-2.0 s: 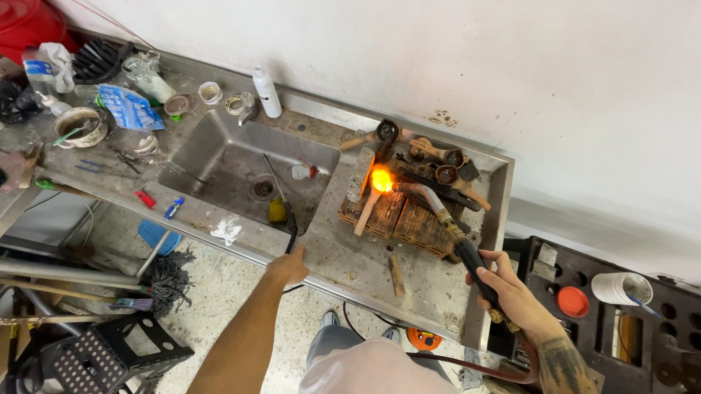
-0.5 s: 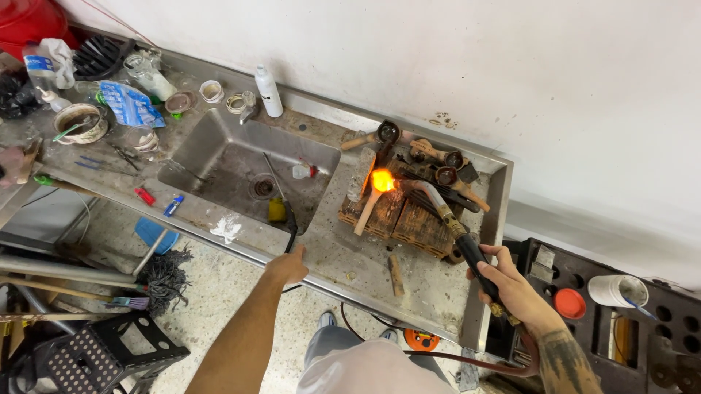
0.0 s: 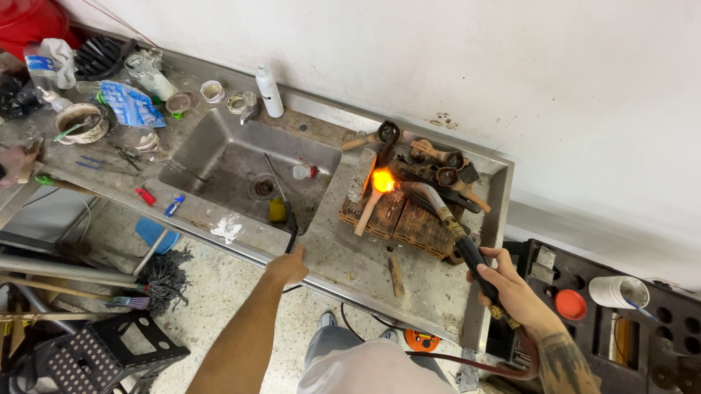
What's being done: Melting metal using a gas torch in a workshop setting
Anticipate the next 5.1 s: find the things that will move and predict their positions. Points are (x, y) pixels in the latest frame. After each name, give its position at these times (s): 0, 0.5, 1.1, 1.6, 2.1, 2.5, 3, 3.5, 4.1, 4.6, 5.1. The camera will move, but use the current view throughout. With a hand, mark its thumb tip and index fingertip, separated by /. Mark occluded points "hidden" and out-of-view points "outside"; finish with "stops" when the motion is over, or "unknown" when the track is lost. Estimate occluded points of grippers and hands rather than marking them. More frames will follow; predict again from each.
left hand: (298, 270)/(302, 249) (300, 269)/(302, 249) (336, 255)/(330, 247) (360, 225)/(365, 234) (364, 222)/(367, 237) (366, 224)/(372, 234) (368, 224)/(375, 233) (366, 223)/(367, 239) (360, 225)/(361, 238) (360, 225)/(362, 232) (365, 226)/(365, 234)
right hand: (481, 267)/(476, 256) (481, 262)/(477, 253) (479, 267)/(474, 259) (480, 268)/(475, 259) (483, 269)/(477, 260) (491, 275)/(484, 265) (499, 275)/(491, 264) (490, 275)/(482, 265) (488, 275)/(480, 265) (485, 273)/(479, 263) (483, 271)/(478, 263)

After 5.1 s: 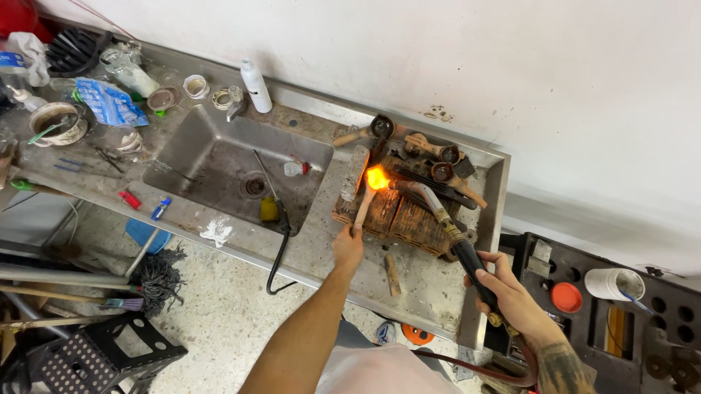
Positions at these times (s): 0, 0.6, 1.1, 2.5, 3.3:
left hand: (358, 224)/(359, 231) (349, 230)/(351, 232) (328, 297)/(326, 289) (304, 257)/(301, 241) (227, 260)/(216, 243)
right hand: (479, 271)/(474, 262) (479, 267)/(473, 257) (477, 264)/(471, 255) (480, 255)/(481, 242) (485, 259)/(475, 250)

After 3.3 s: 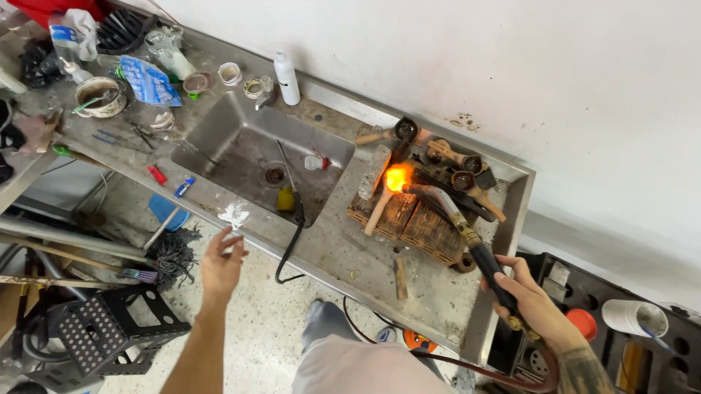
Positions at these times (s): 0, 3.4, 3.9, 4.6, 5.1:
gas torch with black handle and bent nozzle: (471, 238) (496, 292) (508, 298) (528, 271) (531, 269)
right hand: (497, 275)/(488, 264) (501, 351)/(509, 328) (515, 360)/(523, 338) (535, 328)/(540, 310) (541, 319)/(539, 301)

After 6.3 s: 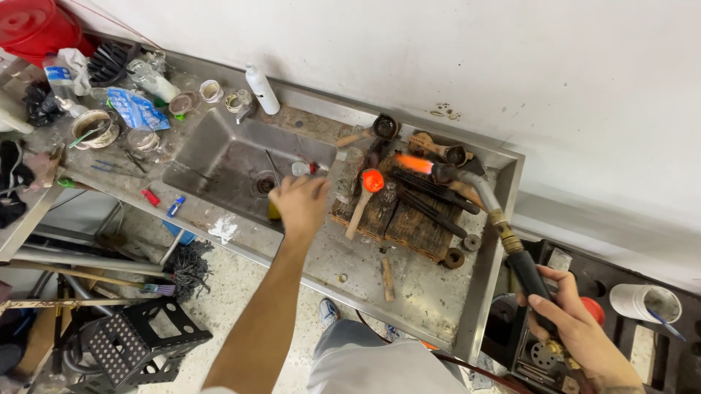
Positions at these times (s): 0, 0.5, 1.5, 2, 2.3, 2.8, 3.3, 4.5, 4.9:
gas torch with black handle and bent nozzle: (510, 242) (467, 244) hidden hidden hidden (496, 239) (456, 225) (449, 228) (450, 222)
left hand: (329, 186)/(326, 178) (244, 238)/(242, 238) (197, 170)/(196, 168) (223, 151)/(222, 150) (191, 168)/(192, 160) (27, 168)/(11, 163) (239, 215)/(230, 208) (272, 240)/(275, 233) (275, 271)/(276, 264)
right hand: (535, 298)/(532, 274) (494, 289)/(489, 270) unknown

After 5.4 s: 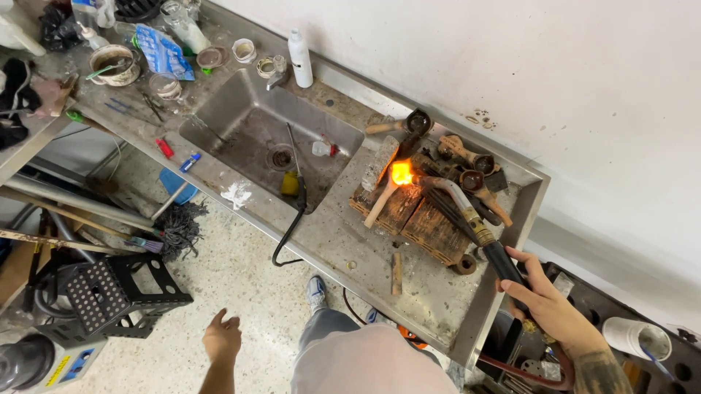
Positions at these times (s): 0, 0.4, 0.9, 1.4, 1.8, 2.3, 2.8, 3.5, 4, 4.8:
left hand: (234, 318)/(226, 310) (266, 318)/(266, 309) (265, 311)/(268, 304) (267, 313)/(271, 305) (267, 313)/(270, 306) (265, 312)/(268, 306) (265, 315)/(268, 308) (266, 317)/(269, 309) (273, 320)/(270, 308) (266, 305)/(270, 305)

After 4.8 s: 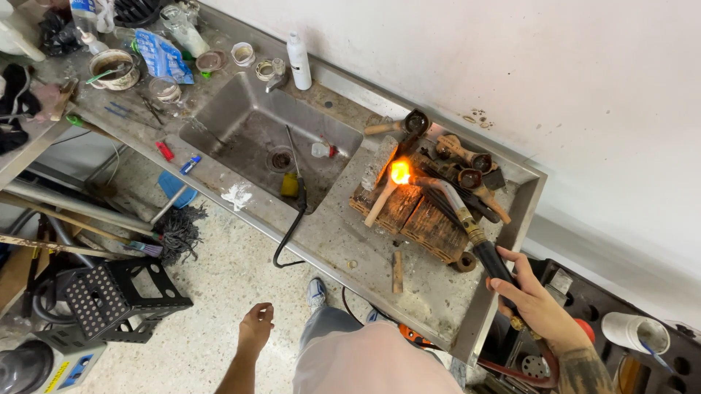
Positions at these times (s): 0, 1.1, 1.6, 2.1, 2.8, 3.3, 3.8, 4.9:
gas torch with black handle and bent nozzle: (476, 235) (476, 235) (475, 238) (473, 237) (475, 238) (489, 241) (510, 234) (523, 249)
glowing crucible with wooden handle: (391, 186) (391, 186) (391, 186) (394, 184) (396, 183) (404, 177) (419, 168) (440, 185)
left hand: (269, 306)/(272, 306) (315, 239)/(316, 254) (359, 221)/(358, 224) (369, 214)/(375, 221) (374, 209)/(381, 221) (381, 204)/(388, 217) (395, 193)/(402, 206) (414, 209)/(416, 221)
right hand: (494, 280)/(492, 253) (493, 281)/(492, 253) (491, 284)/(490, 257) (489, 285)/(488, 257) (490, 284)/(489, 258) (503, 289)/(502, 260) (524, 282)/(522, 251) (540, 298)/(537, 267)

